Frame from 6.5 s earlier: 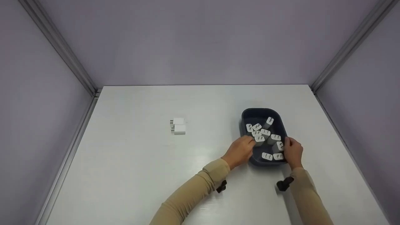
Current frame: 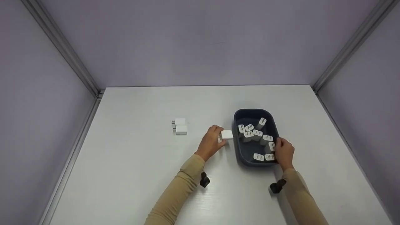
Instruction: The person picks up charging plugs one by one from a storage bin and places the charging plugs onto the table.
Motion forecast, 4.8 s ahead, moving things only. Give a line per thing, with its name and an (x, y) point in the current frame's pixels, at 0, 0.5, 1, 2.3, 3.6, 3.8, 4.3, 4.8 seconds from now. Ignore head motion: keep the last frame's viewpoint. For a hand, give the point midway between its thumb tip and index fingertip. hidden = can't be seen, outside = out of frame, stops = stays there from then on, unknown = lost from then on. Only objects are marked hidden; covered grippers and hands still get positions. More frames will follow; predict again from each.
white charging plug: (227, 134) (216, 137) (207, 137) (185, 139) (180, 137) stops
left hand: (224, 133) (213, 136) (206, 136) (184, 138) (178, 135) (178, 136) (181, 135) (190, 137)

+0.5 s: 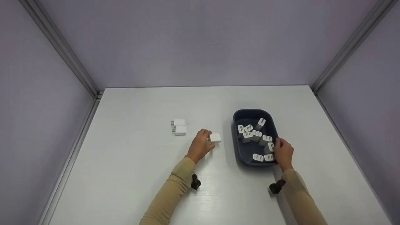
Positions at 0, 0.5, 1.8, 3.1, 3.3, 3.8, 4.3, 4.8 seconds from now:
white charging plug: (215, 137) (207, 138) (184, 140) (180, 138) stops
left hand: (213, 136) (205, 137) (184, 139) (178, 136) (178, 137) (180, 136) (189, 137) (202, 141)

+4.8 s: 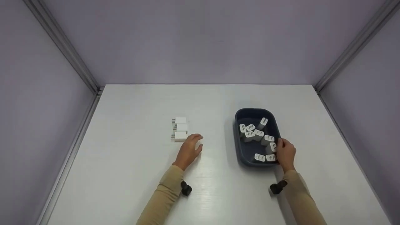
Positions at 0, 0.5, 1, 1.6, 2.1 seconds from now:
left hand: (203, 140) (216, 146) (229, 150) (242, 156) (250, 154)

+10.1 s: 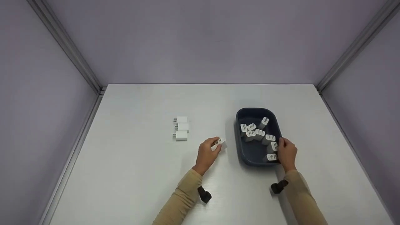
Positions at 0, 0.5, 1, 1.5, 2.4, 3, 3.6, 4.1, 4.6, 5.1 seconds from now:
white charging plug: (222, 143) (215, 144) (208, 145) (204, 144) (195, 145) (189, 147) (185, 146) (182, 144) stops
left hand: (221, 140) (214, 140) (207, 140) (203, 141) (193, 142) (187, 142) (181, 143) (178, 143) (178, 140) (188, 141)

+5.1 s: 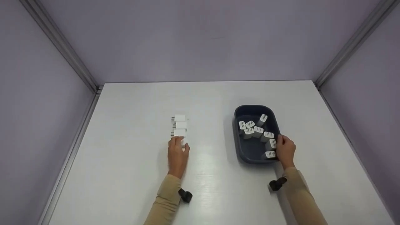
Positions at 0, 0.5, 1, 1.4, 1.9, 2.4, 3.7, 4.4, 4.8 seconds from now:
left hand: (186, 140) (206, 147) (220, 150) (233, 152) (241, 154) (248, 152) (261, 153) (266, 152) (269, 154)

